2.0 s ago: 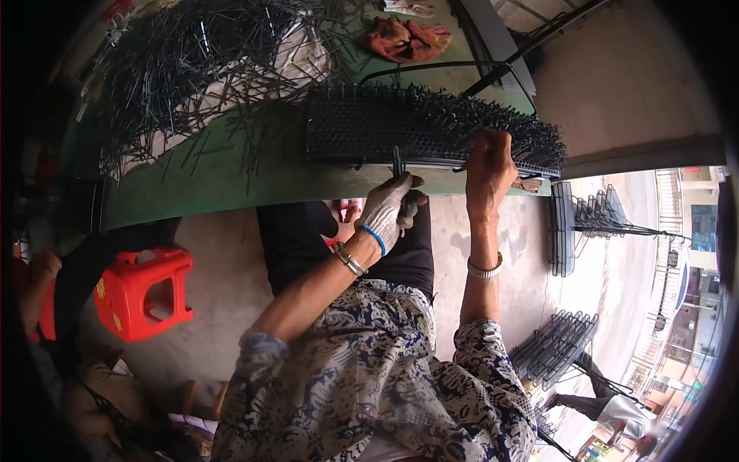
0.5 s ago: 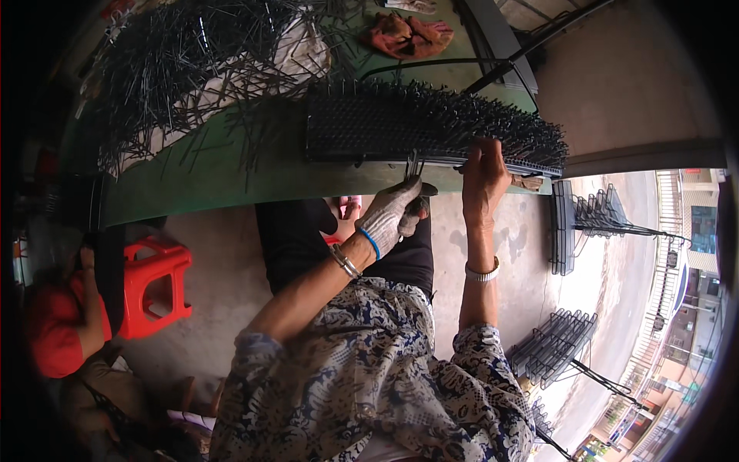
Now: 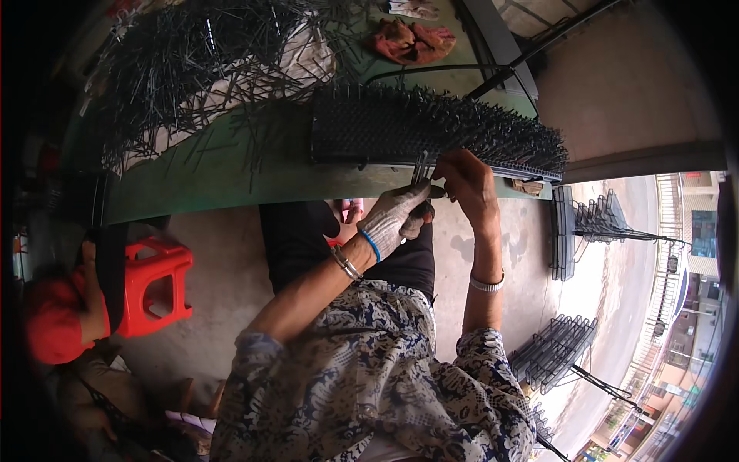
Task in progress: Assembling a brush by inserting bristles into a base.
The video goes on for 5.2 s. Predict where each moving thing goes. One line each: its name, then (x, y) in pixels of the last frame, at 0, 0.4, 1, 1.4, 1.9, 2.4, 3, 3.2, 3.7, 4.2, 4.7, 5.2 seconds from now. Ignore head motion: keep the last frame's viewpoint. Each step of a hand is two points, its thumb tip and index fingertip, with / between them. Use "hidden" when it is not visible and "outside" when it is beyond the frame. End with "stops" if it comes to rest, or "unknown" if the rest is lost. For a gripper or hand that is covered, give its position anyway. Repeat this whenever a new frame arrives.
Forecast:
small bunch of black bristles: (420, 172) (398, 163) (403, 164) (407, 164) (401, 165) (403, 165) (406, 166) (407, 165) (403, 163) (398, 163) (413, 167) (418, 176)
left hand: (421, 182)/(430, 197) (402, 167)/(412, 179) (412, 175)/(422, 181) (414, 175)/(421, 181) (406, 175)/(416, 182) (407, 176)/(421, 183) (410, 176)/(424, 184) (410, 177)/(425, 186) (411, 174)/(421, 183) (404, 173)/(414, 183) (417, 182)/(427, 188) (421, 188)/(429, 197)
right hand: (444, 165)/(442, 164) (471, 127)/(471, 124) (442, 137)/(443, 137) (445, 153)/(442, 154) (472, 124)/(474, 124) (470, 121)/(471, 123) (450, 121)/(452, 121) (448, 129)/(451, 127) (461, 149)/(461, 151) (477, 133)/(478, 132) (464, 129)/(466, 129) (446, 157)/(445, 154)

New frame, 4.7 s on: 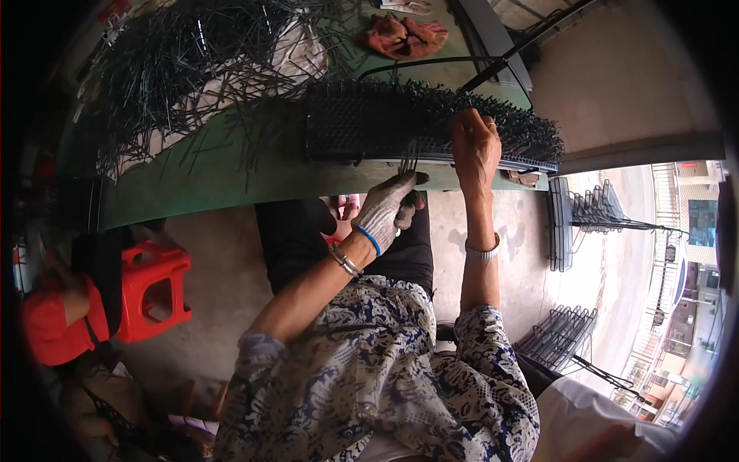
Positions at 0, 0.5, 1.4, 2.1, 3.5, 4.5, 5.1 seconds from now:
small bunch of black bristles: (409, 162) (413, 170) (409, 166) (421, 178) (415, 173) (391, 148) (397, 157)
left hand: (413, 176)/(423, 182) (416, 182)/(425, 191) (411, 178)/(426, 187) (422, 189)/(427, 205) (419, 182)/(423, 201) (398, 160)/(406, 170) (395, 156)/(411, 165)
right hand: (459, 123)/(460, 122) (441, 151)/(440, 148) (456, 131)/(455, 128) (452, 166)/(451, 169) (431, 152)/(427, 153) (432, 110)/(431, 104) (425, 147)/(420, 146)

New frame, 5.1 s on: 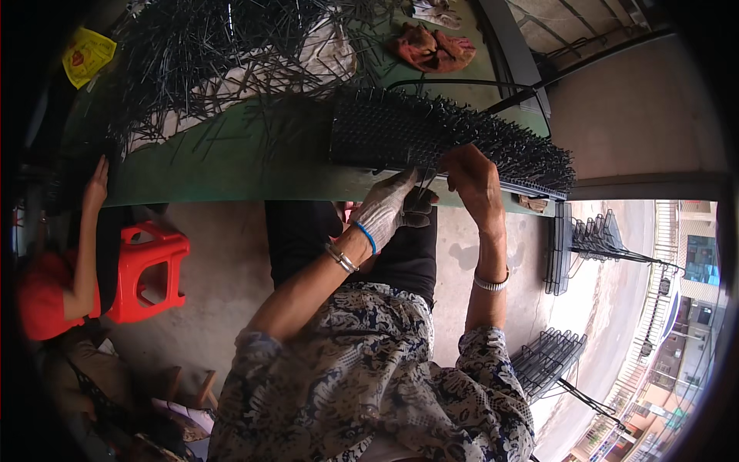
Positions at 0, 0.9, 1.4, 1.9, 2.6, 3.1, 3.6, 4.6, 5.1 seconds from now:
small bunch of black bristles: (417, 171) (416, 170) (422, 176) (420, 178) (424, 181) (438, 182) hidden hidden hidden
left hand: (416, 169)/(429, 180) (417, 180)/(430, 187) (423, 183)/(435, 187) (423, 185)/(437, 195) (428, 187)/(441, 200) (432, 191)/(437, 206) (420, 186)/(431, 199) (329, 162)/(345, 170) (311, 150)/(316, 160)
right hand: (446, 165)/(441, 163) (462, 120)/(463, 119) (447, 154)/(447, 150) (482, 132)/(482, 132) (460, 143)/(461, 142) (457, 166)/(453, 164) (485, 149)/(486, 146) (480, 145)/(483, 141) (468, 150)/(469, 145)

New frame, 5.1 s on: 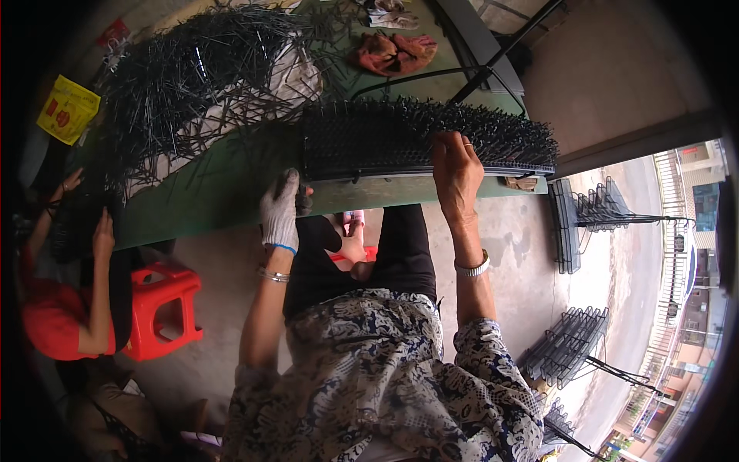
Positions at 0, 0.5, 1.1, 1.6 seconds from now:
left hand: (292, 168)/(299, 177) (303, 157)/(308, 172) (313, 166)/(318, 182) (330, 174)/(335, 187)
right hand: (440, 141)/(440, 135) (419, 163)/(413, 177) (438, 161)/(425, 176) (434, 168)/(426, 187)

